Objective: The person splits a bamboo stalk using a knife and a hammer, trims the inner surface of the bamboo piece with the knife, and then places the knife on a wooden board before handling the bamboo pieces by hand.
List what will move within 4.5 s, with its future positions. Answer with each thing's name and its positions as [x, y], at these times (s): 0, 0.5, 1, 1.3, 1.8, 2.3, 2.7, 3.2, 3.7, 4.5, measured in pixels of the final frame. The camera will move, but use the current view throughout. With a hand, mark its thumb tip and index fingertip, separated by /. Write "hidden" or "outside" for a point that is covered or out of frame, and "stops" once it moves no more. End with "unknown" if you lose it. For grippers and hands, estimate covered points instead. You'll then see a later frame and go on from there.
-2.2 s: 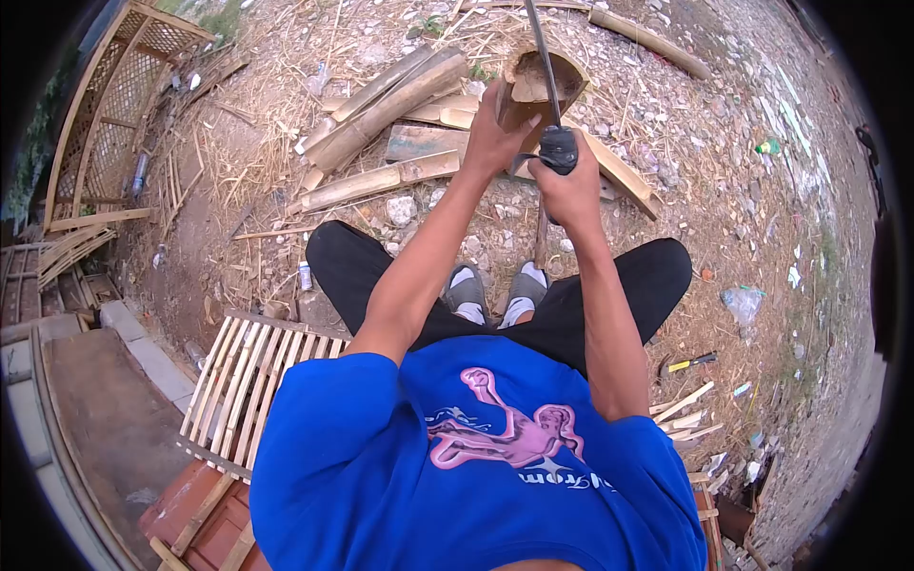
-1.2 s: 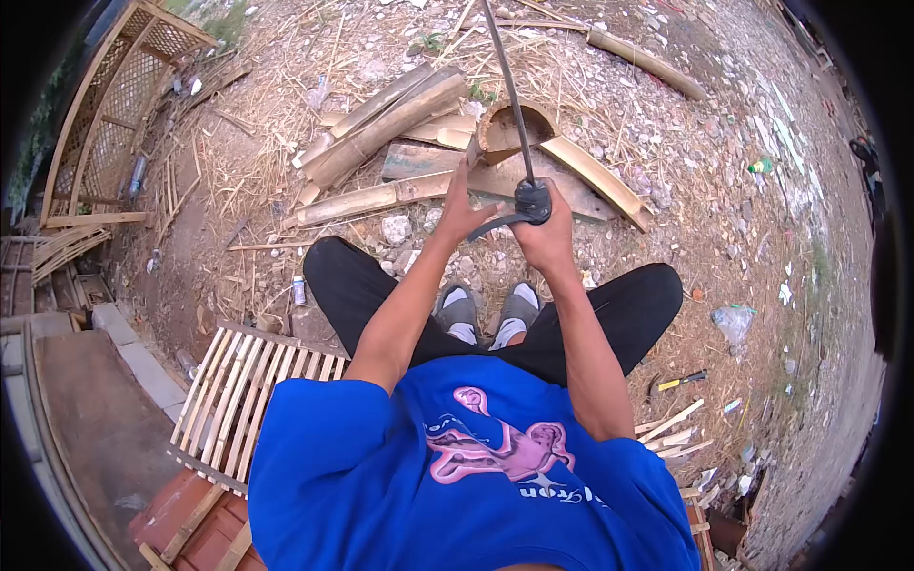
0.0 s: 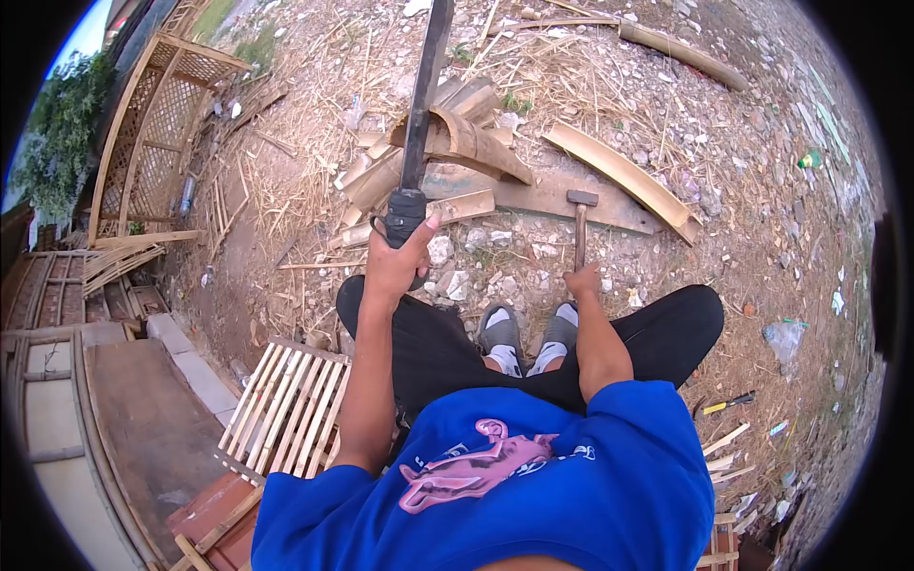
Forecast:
long knife with black handle: [416, 143] [419, 125] [425, 131] [422, 129] [452, 132] [467, 137] [463, 141] [440, 145] [453, 141] [476, 147]
sledge hammer with wooden handle: [580, 236] [592, 212] [531, 71] [516, 105] [628, 189] [590, 134] [628, 134] [620, 238] [625, 128] [722, 7]
left hand: [435, 218]/[423, 231] [437, 203]/[420, 217] [445, 203]/[433, 212] [446, 203]/[434, 213] [468, 221]/[449, 223] [479, 227]/[462, 220] [476, 232]/[458, 226] [464, 224]/[450, 235] [469, 224]/[456, 223] [486, 227]/[466, 227]
right hand: [567, 274]/[595, 264] [578, 239]/[590, 239] [557, 151]/[577, 128] [549, 169]/[570, 151] [568, 189]/[571, 167] [568, 193]/[591, 176] [617, 205]/[620, 210] [611, 260]/[616, 257] [622, 202]/[627, 194] [649, 107]/[650, 97]

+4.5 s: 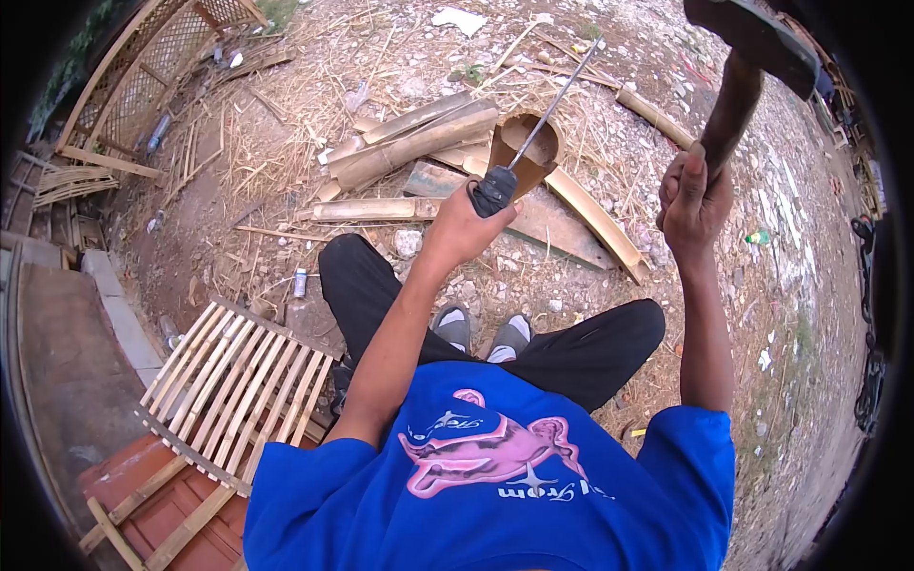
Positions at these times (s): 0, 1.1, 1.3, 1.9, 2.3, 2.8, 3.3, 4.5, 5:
long knife with black handle: [523, 147] [512, 140] [511, 141] [495, 133] [497, 137] [517, 143] [505, 152] [551, 138] [546, 140]
sledge hammer with wooden handle: [731, 111] [593, 139] [594, 115] [734, 57] [588, 117] [700, 60] [589, 115] [717, 101] [686, 105]
left hand: [514, 211]/[491, 209] [504, 205]/[482, 198] [505, 203]/[481, 196] [494, 192]/[472, 192] [493, 199]/[471, 195] [508, 201]/[484, 199] [497, 212]/[476, 202] [542, 196]/[516, 199] [540, 195]/[516, 197]
right hand: [677, 151]/[672, 147] [597, 179]/[612, 180] [602, 153]/[617, 162] [709, 91]/[680, 121] [596, 157]/[607, 164] [693, 107]/[670, 114] [600, 151]/[613, 161] [693, 143]/[683, 153] [668, 151]/[663, 156]

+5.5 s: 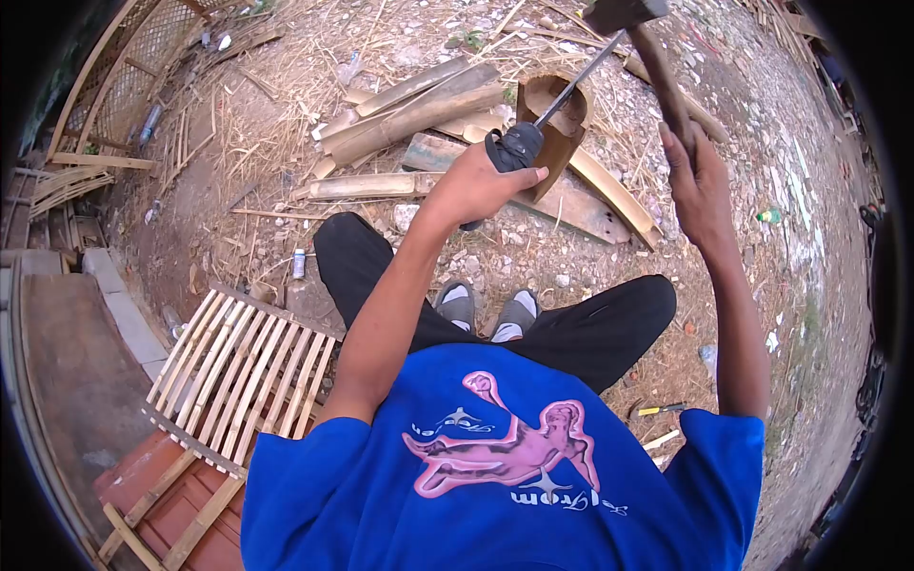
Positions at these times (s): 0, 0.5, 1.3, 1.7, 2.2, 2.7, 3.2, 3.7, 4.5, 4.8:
long knife with black handle: [548, 114] [549, 116] [547, 115] [547, 112] [547, 121] [548, 112] [547, 112] [551, 115] [565, 107] [567, 111]
sledge hammer with wooden handle: [665, 86] [635, 111] [687, 55] [653, 69] [655, 81] [655, 80] [641, 105] [629, 103] [577, 251] [568, 269]
thick hollow bamboo section with one open side: [551, 136] [551, 136] [551, 136] [551, 136] [551, 136] [551, 136] [551, 136] [551, 136] [567, 107] [569, 112]
left hand: [542, 173]/[517, 176] [542, 175]/[521, 170] [542, 173]/[520, 171] [540, 170]/[516, 175] [537, 180]/[516, 171] [541, 169]/[519, 169] [541, 168]/[518, 168] [550, 169]/[526, 172] [581, 169]/[567, 167] [586, 159]/[572, 167]
right hand: [661, 134]/[667, 146] [652, 149]/[667, 152] [690, 82]/[689, 103] [657, 99]/[668, 108] [657, 103]/[663, 126] [661, 107]/[666, 115] [642, 134]/[649, 145] [634, 129]/[642, 147] [565, 262]/[572, 267] [566, 264]/[583, 267]

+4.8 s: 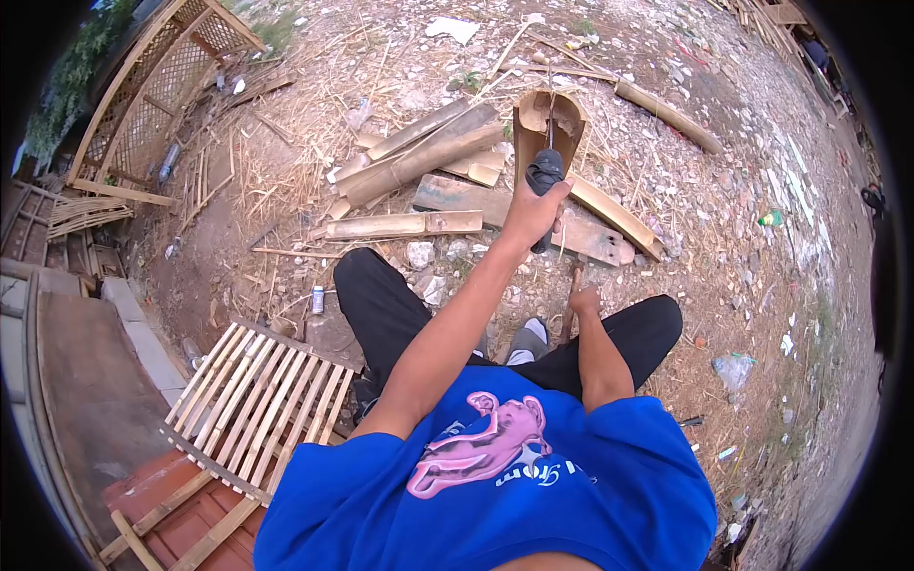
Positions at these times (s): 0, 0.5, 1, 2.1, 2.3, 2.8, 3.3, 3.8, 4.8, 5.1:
long knife with black handle: [550, 140] [560, 152] [568, 161] [540, 180] [543, 183] [543, 183] [559, 196] [686, 113] [714, 72] [579, 147]
thick hollow bamboo section with one open side: [547, 140] [545, 155] [553, 167] [531, 172] [534, 173] [534, 176] [548, 189] [625, 104] [605, 64] [569, 141]
left hand: [570, 181]/[559, 190] [550, 209]/[556, 229] [571, 125]/[579, 107] [517, 127]/[524, 114] [523, 125]/[528, 111] [519, 137]/[519, 117] [534, 152]/[541, 132] [331, 231]/[341, 223] [324, 257]/[334, 252] [307, 270]/[319, 264]
right hand: [572, 289]/[589, 290] [562, 224]/[562, 213] [566, 220]/[572, 218] [530, 232]/[544, 212] [532, 227]/[547, 209] [530, 246]/[535, 236] [551, 250]/[564, 234] [651, 185]/[657, 183] [707, 137]/[708, 141] [578, 193]/[586, 196]

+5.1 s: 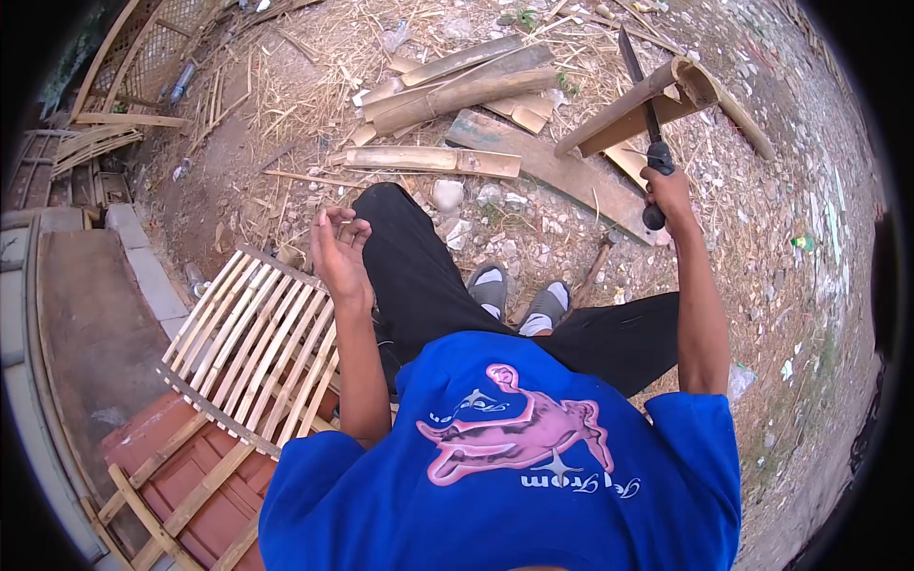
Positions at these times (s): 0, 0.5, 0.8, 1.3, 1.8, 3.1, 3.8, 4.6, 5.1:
long knife with black handle: [653, 123] [609, 105] [685, 76] [554, 113] [549, 141] [582, 169] [718, 121] [621, 144] [725, 106]
thick hollow bamboo section with one open side: [640, 111] [605, 83] [659, 55] [539, 84] [521, 105] [595, 149] [737, 83] [637, 114] [714, 59]
left hand: [321, 217]/[336, 210] [353, 218]/[365, 213] [353, 225]/[364, 221] [336, 244]/[346, 239] [408, 130]/[400, 110] [617, 108]/[626, 100] [384, 105]/[401, 98] [311, 224]/[321, 217] [332, 227]/[341, 222]
right hand: [642, 171]/[649, 177] [596, 154]/[604, 145] [679, 146]/[682, 137] [555, 166]/[564, 148] [559, 195]/[562, 191] [570, 212]/[579, 198] [671, 178]/[679, 178] [599, 185]/[607, 187] [703, 174]/[708, 170]

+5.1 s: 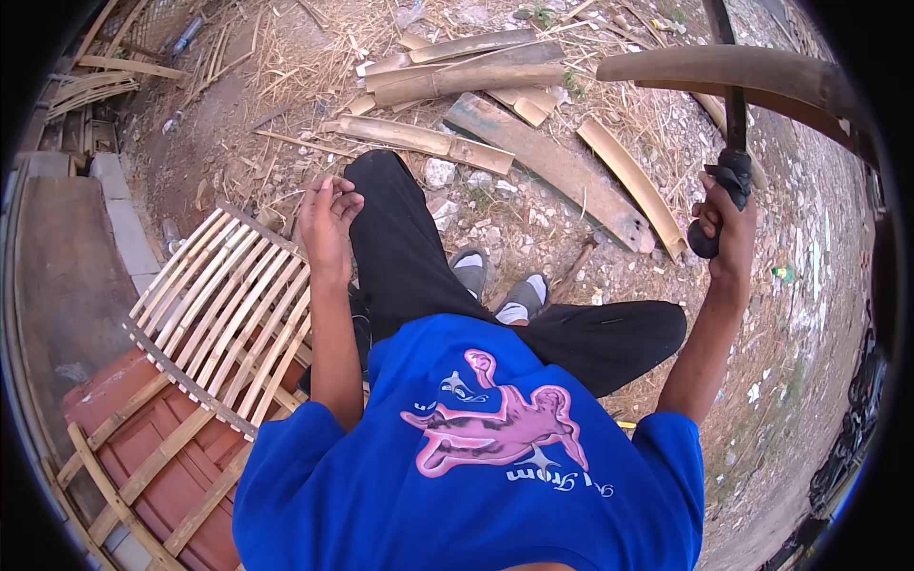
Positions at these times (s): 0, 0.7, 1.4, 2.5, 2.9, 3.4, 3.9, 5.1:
long knife with black handle: [735, 121] [552, 136] [582, 148] [586, 178] [594, 175] [587, 174] [563, 183] [572, 161]
sledge hammer with wooden handle: [580, 261] [580, 261] [580, 261] [580, 261] [580, 261] [580, 261] [580, 261] [644, 214]
thick hollow bamboo section with one open side: [731, 77] [527, 86] [595, 112] [608, 144] [615, 152] [613, 146] [579, 150] [585, 130]
left hand: [324, 183]/[334, 179] [356, 141]/[363, 134] [608, 47]/[637, 50] [633, 108]/[660, 117] [645, 116]/[671, 124] [641, 77]/[653, 65] [542, 201]/[525, 182] [538, 190]/[525, 175]
right hand: [706, 180]/[710, 179] [552, 184]/[560, 183] [578, 195]/[583, 193] [567, 219]/[577, 216] [572, 223]/[601, 208] [553, 213]/[590, 194] [511, 216]/[521, 194] [626, 229]/[627, 234]

